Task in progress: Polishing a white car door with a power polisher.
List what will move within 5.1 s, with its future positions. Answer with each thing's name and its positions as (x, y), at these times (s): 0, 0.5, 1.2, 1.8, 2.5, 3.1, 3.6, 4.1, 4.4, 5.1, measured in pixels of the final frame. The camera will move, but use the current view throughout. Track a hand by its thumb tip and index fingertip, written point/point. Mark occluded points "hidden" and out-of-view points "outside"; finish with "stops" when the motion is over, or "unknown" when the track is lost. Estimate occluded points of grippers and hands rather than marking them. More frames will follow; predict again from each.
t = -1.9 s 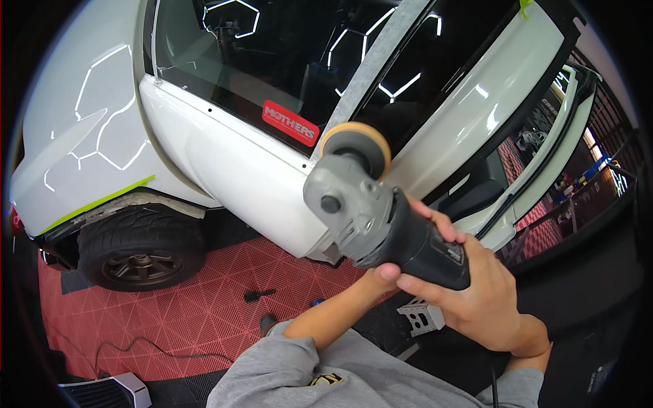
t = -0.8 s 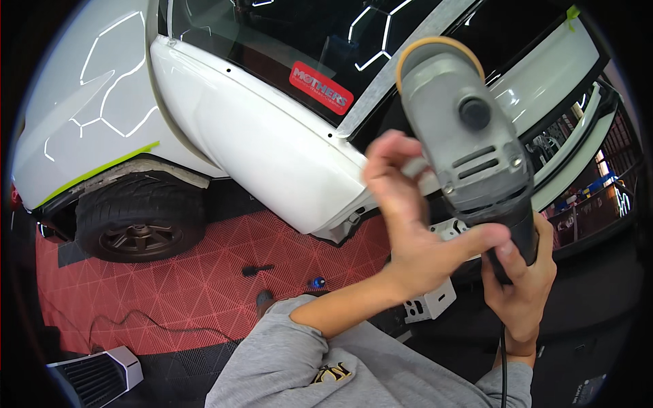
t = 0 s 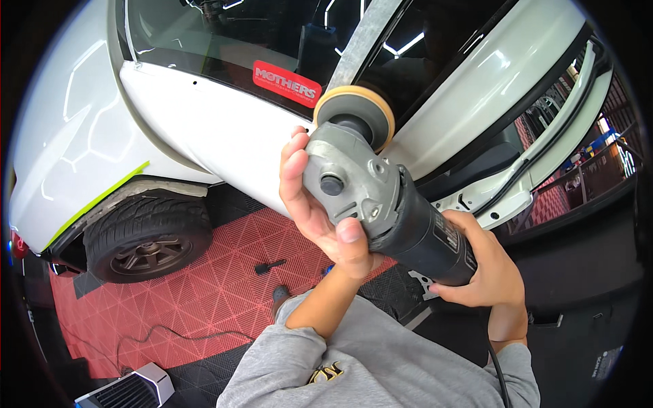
grey and black power polisher with orange pad: (386, 209) (383, 219) (462, 173) (379, 210) (402, 201) (532, 78) hidden hidden hidden (574, 43)
left hand: (348, 227)/(282, 145) (342, 235)/(290, 163) (485, 187)/(429, 71) (362, 230)/(305, 154) (390, 243)/(335, 115) unknown
right hand: (438, 279)/(447, 204) (428, 294)/(428, 220) (464, 291)/(475, 201) (417, 303)/(430, 229) (402, 281)/(442, 255) (464, 240)/(524, 172) (548, 181)/(591, 75) unknown

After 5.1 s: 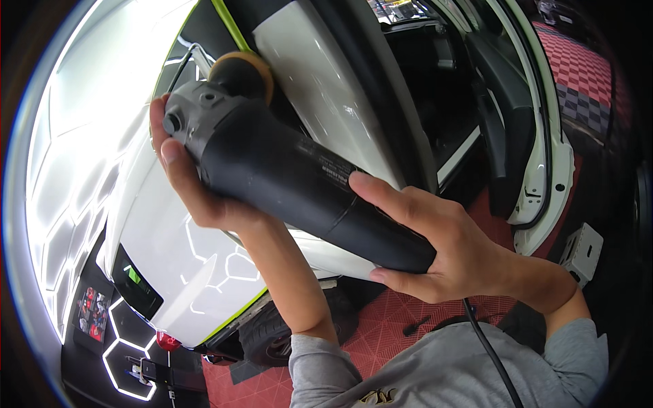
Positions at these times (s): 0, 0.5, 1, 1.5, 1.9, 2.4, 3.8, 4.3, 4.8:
grey and black power polisher with orange pad: (270, 168) (311, 219) (350, 266) (374, 279) (385, 281) (375, 278) (273, 135) (250, 37) (267, 119)
left hand: (164, 153)/(171, 99) (226, 236)/(204, 176) (320, 290)/(276, 273) (331, 302)/(295, 272) (352, 305)/(314, 291) (354, 303)/(316, 292) (149, 147)/(155, 108) (111, 44)/(135, 14) (142, 115)/(153, 77)
right hand: (384, 275)/(358, 179) (413, 301)/(391, 239) (438, 313)/(416, 280) (457, 304)/(431, 285) (469, 301)/(440, 285) (474, 302)/(434, 278) (431, 220)/(352, 95) (365, 147)/(287, 8) (407, 229)/(353, 89)

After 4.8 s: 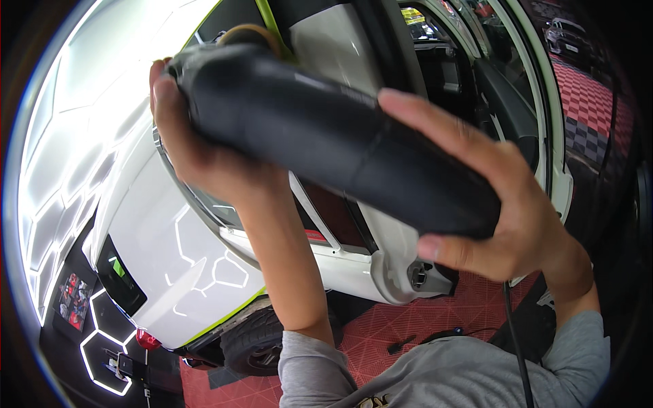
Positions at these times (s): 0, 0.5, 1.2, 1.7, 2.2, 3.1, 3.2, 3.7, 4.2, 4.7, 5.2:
grey and black power polisher with orange pad: (301, 120) (334, 218) (377, 283) (381, 295) (387, 297) (323, 236) (309, 219) (319, 225) (283, 177) (255, 98) (246, 72)
left hand: (154, 95)/(171, 57) (234, 223)/(216, 161) (325, 306)/(285, 260) (339, 315)/(304, 280) (349, 317)/(319, 286) (237, 242)/(217, 185) (214, 220)/(204, 163) (223, 217)/(211, 150) (159, 142)/(173, 89) (124, 44)/(156, 12) (131, 8)/outside
right hand: (433, 252)/(396, 103) (454, 300)/(430, 223) (461, 323)/(436, 288) (462, 324)/(434, 296) (465, 322)/(436, 299) (433, 300)/(406, 228) (428, 299)/(398, 218) (426, 317)/(406, 242) (403, 297)/(363, 192) (354, 224)/(326, 64) (333, 218)/(320, 48)

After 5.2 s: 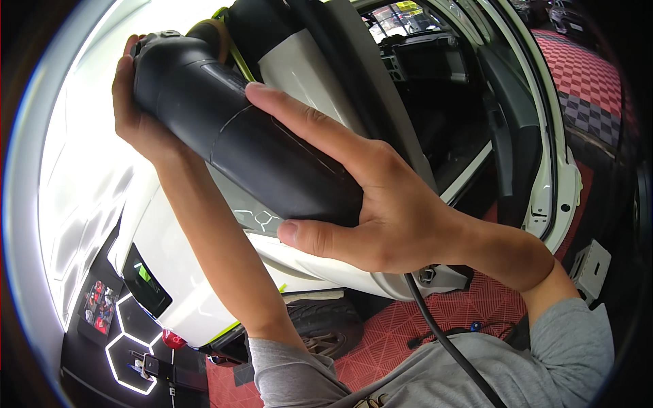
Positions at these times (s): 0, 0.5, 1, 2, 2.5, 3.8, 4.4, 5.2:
grey and black power polisher with orange pad: (222, 117) (227, 133) (265, 188) (259, 191) (322, 245) (315, 248) (358, 275) (360, 259)
left hand: (122, 69)/(148, 38) (125, 94)/(147, 58) (186, 200)/(166, 144) (158, 184)/(165, 131) (296, 259)/(238, 259) (273, 248)/(239, 231) (305, 294)/(286, 258) (299, 289)/(275, 247)
right hand: (296, 229)/(267, 95) (313, 244)/(276, 112) (375, 295)/(337, 211) (383, 284)/(320, 192) (451, 303)/(395, 248) (456, 320)/(408, 231) (466, 328)/(424, 280) (478, 321)/(440, 270)

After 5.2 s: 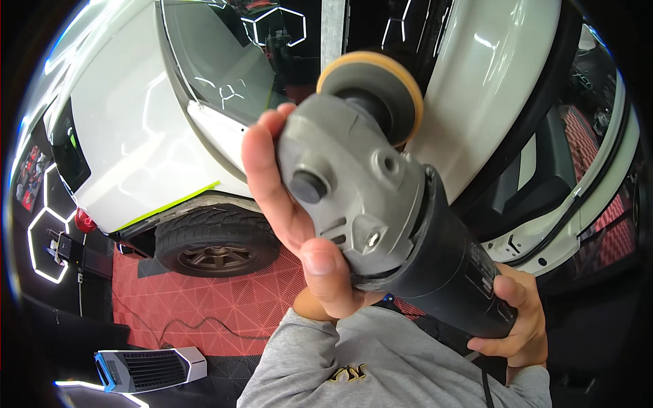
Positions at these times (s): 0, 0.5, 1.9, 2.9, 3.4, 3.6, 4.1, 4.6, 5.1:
grey and black power polisher with orange pad: (400, 224) (376, 258) (383, 270) (370, 252) (368, 235) (378, 257) (420, 180) (556, 16) hidden
left hand: (288, 250)/(248, 136) (310, 270)/(266, 209) (326, 280)/(287, 224) (299, 256)/(271, 182) (266, 242)/(233, 148) (305, 257)/(270, 183) (259, 142)/outside unknown
right hand: (468, 343)/(480, 284) (450, 333)/(438, 286) (457, 330)/(440, 296) (431, 362)/(452, 311) (431, 328)/(450, 301) (434, 331)/(457, 303) (464, 329)/(522, 282) (524, 316)/(616, 186) unknown

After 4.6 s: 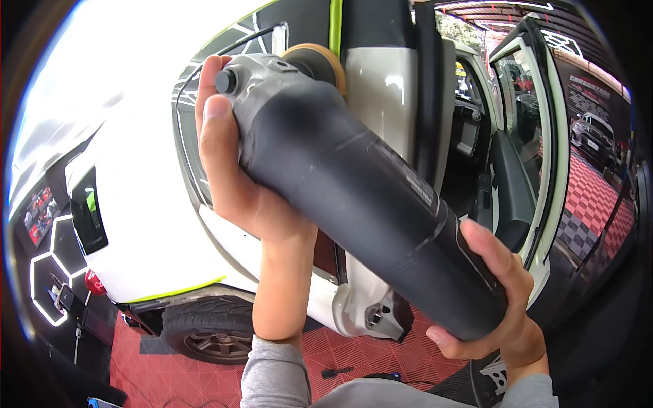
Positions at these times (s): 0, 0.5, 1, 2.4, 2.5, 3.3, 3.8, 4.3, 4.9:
grey and black power polisher with orange pad: (337, 178) (344, 99) (324, 115) (342, 206) (351, 216) (337, 189) (337, 263) (340, 302) (344, 312)
left hand: (204, 108)/(227, 62) outside outside (208, 149)/(203, 97) (209, 154)/(204, 101) (185, 109)/(213, 65) (217, 238)/(206, 179) (264, 303)/(240, 252) (276, 320)/(246, 277)
right hand: (436, 331)/(460, 219) (408, 291)/(434, 111) (366, 289)/(410, 133) (426, 322)/(439, 241) (436, 326)/(447, 237) (426, 313)/(435, 210) (429, 346)/(430, 280) (435, 362)/(417, 320) (431, 362)/(413, 325)

